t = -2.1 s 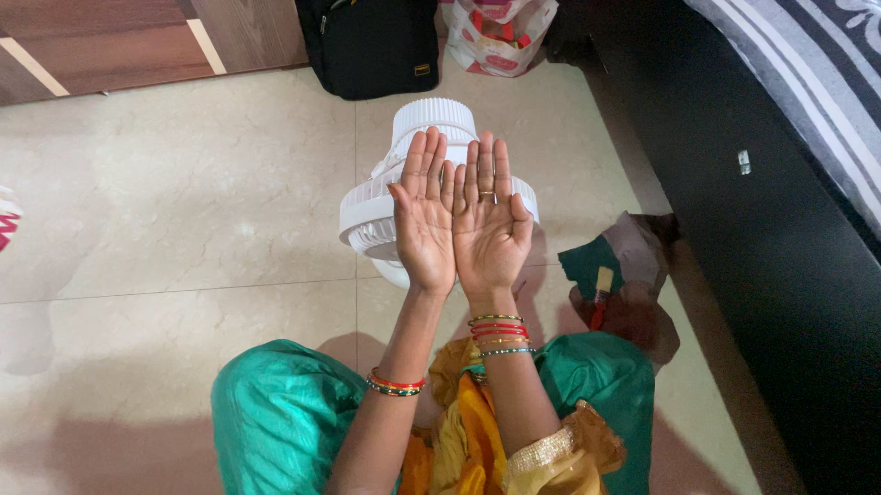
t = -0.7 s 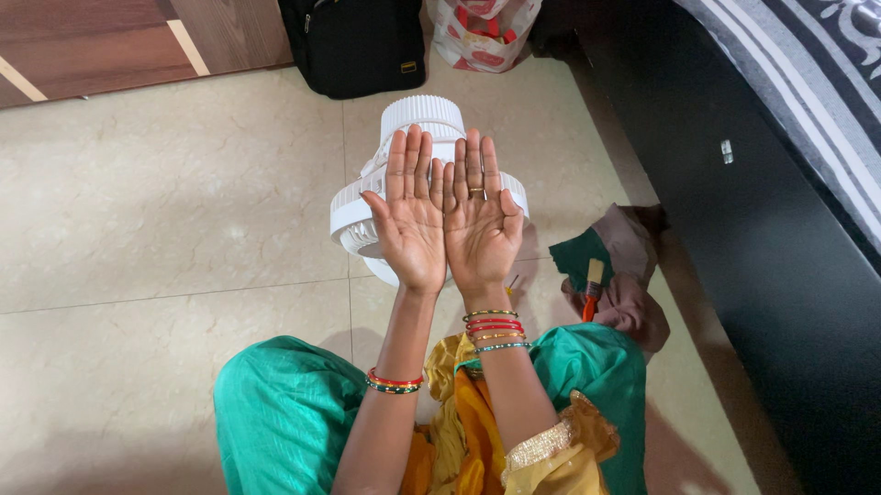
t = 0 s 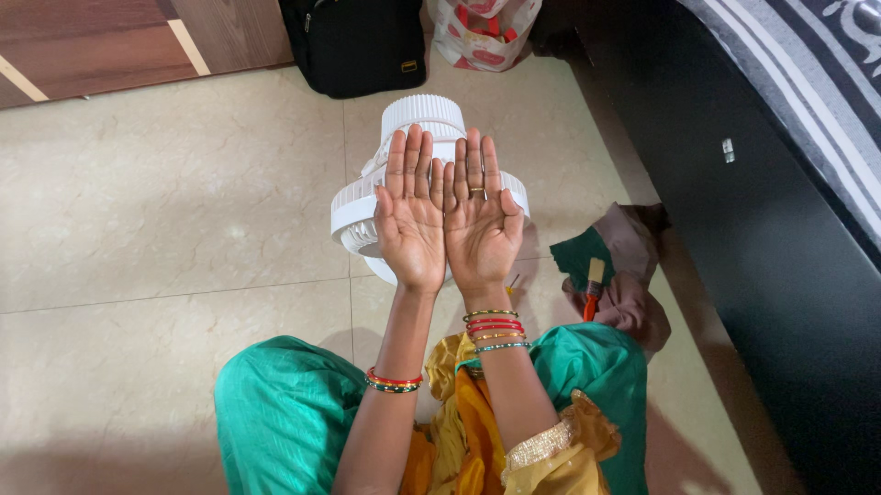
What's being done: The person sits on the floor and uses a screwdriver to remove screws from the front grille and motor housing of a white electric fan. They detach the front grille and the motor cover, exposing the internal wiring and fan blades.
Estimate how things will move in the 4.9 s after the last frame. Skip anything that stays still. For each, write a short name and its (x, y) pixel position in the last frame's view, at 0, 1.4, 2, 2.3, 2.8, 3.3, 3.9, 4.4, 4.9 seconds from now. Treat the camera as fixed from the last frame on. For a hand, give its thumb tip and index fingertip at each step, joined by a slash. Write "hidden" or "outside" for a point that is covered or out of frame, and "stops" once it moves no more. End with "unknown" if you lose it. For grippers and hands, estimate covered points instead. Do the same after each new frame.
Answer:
white electric table fan: (420, 186) (420, 205) (427, 207) (430, 203) (435, 184) (382, 197) (362, 211) (363, 210) (354, 212)
right hand: (505, 189)/(485, 139) (605, 464)/(597, 449) (462, 254)/(473, 231) (445, 255)/(457, 223) (488, 204)/(487, 187) (450, 181)/(452, 179) (408, 178)/(421, 179) (401, 165)/(412, 177) (377, 192)/(386, 159)

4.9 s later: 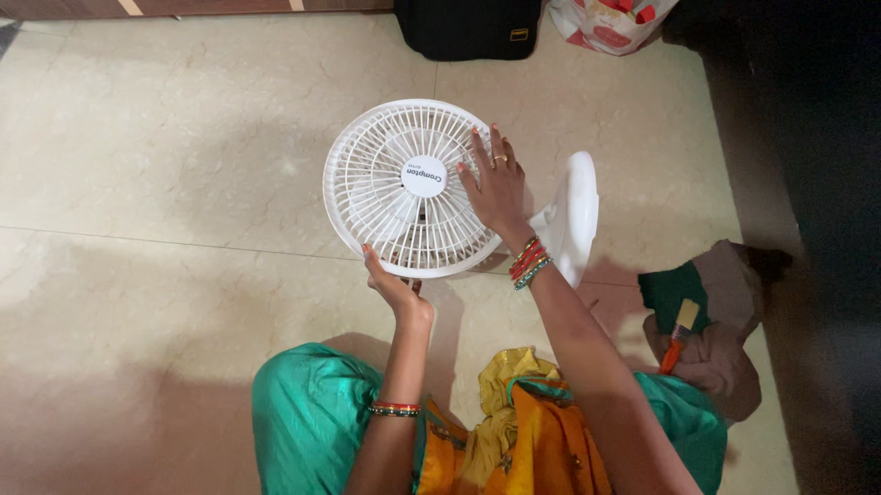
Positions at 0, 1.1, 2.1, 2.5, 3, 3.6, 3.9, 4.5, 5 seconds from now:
white electric table fan: (434, 193) (449, 204) (454, 200) (455, 208) (472, 224) stops
yellow-handled screwdriver: (586, 337) (586, 337) (586, 337) (592, 328) (564, 333) (472, 389) (451, 369) (452, 342) (453, 336)
left hand: (365, 248)/(378, 247) (322, 235)/(324, 223) (356, 259)/(359, 249) (351, 266)/(359, 252) (393, 282)/(386, 276) (437, 330)/(431, 314) (427, 330)/(421, 312) (434, 321)/(423, 312) (432, 320)/(426, 309)
right hand: (460, 168)/(475, 131) (450, 290)/(441, 250) (491, 298)/(506, 257) (570, 320)/(597, 303) (546, 306)/(581, 284) (459, 297)/(458, 276) (459, 283)/(448, 267) (453, 281)/(448, 282) (451, 284)/(448, 279)

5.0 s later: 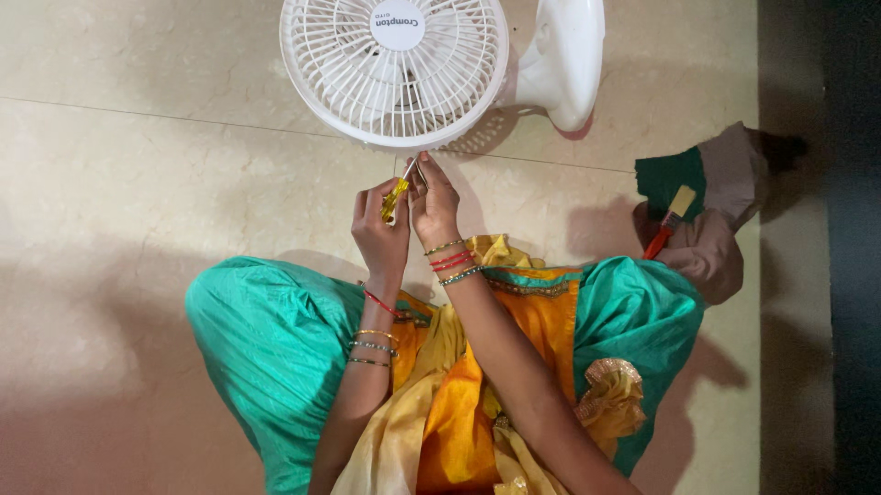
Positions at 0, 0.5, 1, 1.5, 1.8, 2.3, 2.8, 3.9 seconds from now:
white electric table fan: (416, 60) (416, 60) (416, 60) (416, 60) (416, 60) (416, 60) (418, 47) (498, 63)
yellow-handled screwdriver: (399, 191) (409, 185) (409, 175) (386, 182) (305, 136) (293, 136) (254, 81) (289, 50)
left hand: (401, 195)/(393, 183) (410, 194)/(407, 179) (406, 183)/(407, 168) (383, 186)/(380, 173) (314, 146)/(300, 128) (303, 143)/(290, 128) (260, 48)/(287, 43) (373, 50)/(330, 63)
right hand: (426, 161)/(423, 156) (426, 158)/(421, 154) (428, 148)/(413, 144) (433, 150)/(426, 142) (427, 143)/(419, 144) (423, 146)/(418, 144) (440, 162)/(428, 159) (531, 118)/(527, 120)

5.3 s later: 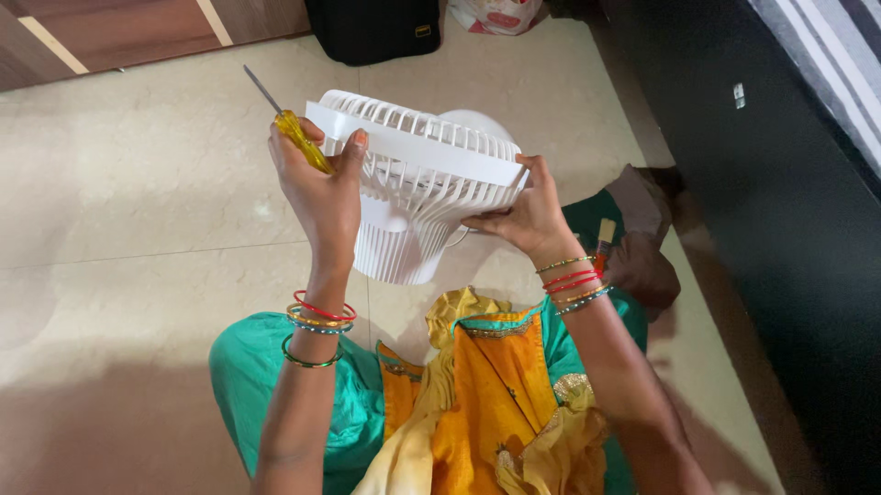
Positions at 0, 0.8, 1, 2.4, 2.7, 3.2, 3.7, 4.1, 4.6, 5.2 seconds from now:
white electric table fan: (417, 179) (446, 112) (459, 103) (475, 129) (473, 140) (453, 172) (460, 190) stops
yellow-handled screwdriver: (290, 128) outside outside (424, 201) (429, 217) (437, 278) (335, 245) (325, 219) (323, 212) (344, 200)
left hand: (363, 136)/(320, 136) (455, 10)/outside outside (431, 191)/(430, 184) (458, 213)/(444, 200) (469, 269)/(449, 254) (358, 243)/(339, 230) (327, 217)/(318, 206) (328, 214)/(319, 207) (359, 190)/(352, 173)
right hand: (523, 156)/(475, 167) (549, 51)/(537, 68) (548, 44)/(531, 41) (590, 84)/(563, 71) (585, 100)/(561, 91) (552, 99)/(527, 92) (549, 66)/(544, 62) (370, 139)/(380, 138) (373, 151)/(378, 153) (365, 154)/(370, 157)

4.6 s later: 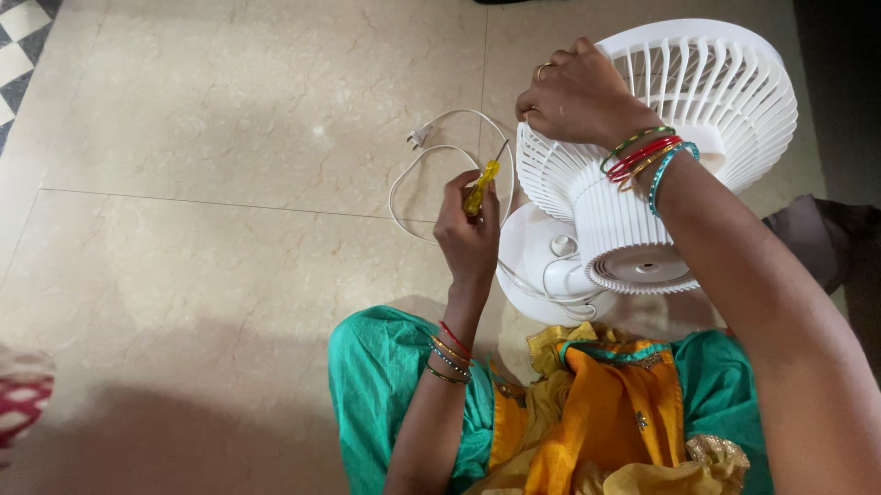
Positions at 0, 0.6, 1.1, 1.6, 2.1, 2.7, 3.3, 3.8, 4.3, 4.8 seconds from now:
white electric table fan: (640, 168) (637, 173) (638, 173) (631, 172) (628, 176) (630, 175) (633, 177) (627, 176) stops
yellow-handled screwdriver: (483, 182) (495, 168) (495, 149) (491, 138) (498, 143) (492, 140) (496, 142) (490, 135) (502, 144) (483, 146)
left hand: (490, 186)/(478, 175) (515, 158)/(509, 138) (521, 148)/(510, 135) (524, 143)/(507, 135) (516, 141)/(506, 137) (516, 144)/(508, 142) (516, 146)/(511, 140) (518, 140)/(503, 140) (516, 143)/(507, 137) (506, 148)/(507, 141)
right hand: (533, 113)/(533, 115) (523, 116)/(524, 119) (522, 112)/(524, 120) (516, 121)/(524, 122) (523, 119)/(524, 123) (519, 123)/(523, 123) (522, 118)/(526, 125) (520, 121)/(529, 126) (523, 112)/(528, 119) (523, 112)/(529, 120)

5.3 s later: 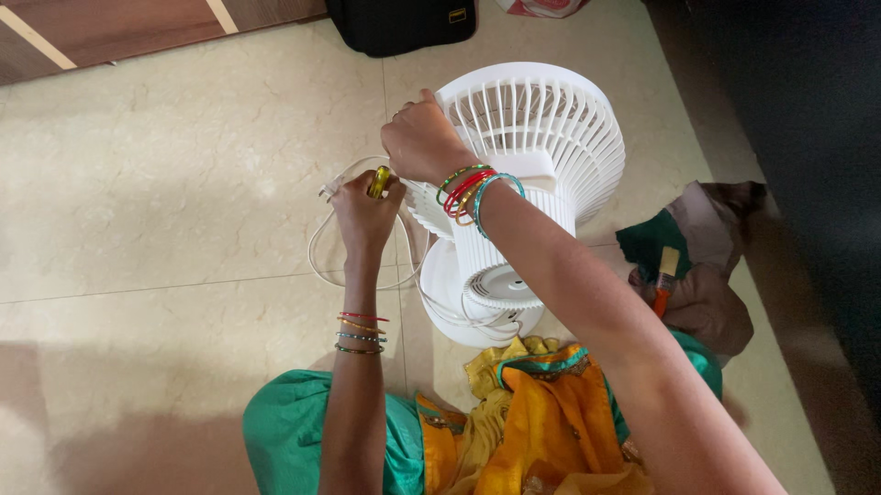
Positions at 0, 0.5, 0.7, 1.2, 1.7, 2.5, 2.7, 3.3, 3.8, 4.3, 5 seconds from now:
white electric table fan: (509, 195) (515, 192) (519, 190) (519, 190) (491, 185) (481, 167) (482, 167) (480, 174) (481, 175) (479, 176) (474, 183)
yellow-handled screwdriver: (380, 180) (349, 283) (382, 295) (362, 281) (417, 301) (404, 197) (539, 282) (549, 250) (549, 238) stops
left hand: (396, 182)/(390, 183) (362, 265)/(353, 273) (387, 289)/(377, 294) (372, 275)/(364, 279) (413, 306)/(408, 297) (389, 218)/(392, 218) (518, 278)/(515, 272) (544, 261)/(533, 247) (544, 250)/(536, 233) (547, 253)/(541, 238) (543, 245)/(537, 233)
right hand: (405, 153)/(411, 157) (402, 151)/(401, 150) (390, 158)/(381, 145) (627, 204)/(627, 194) (596, 188)/(598, 157) (575, 215)/(581, 202) stops

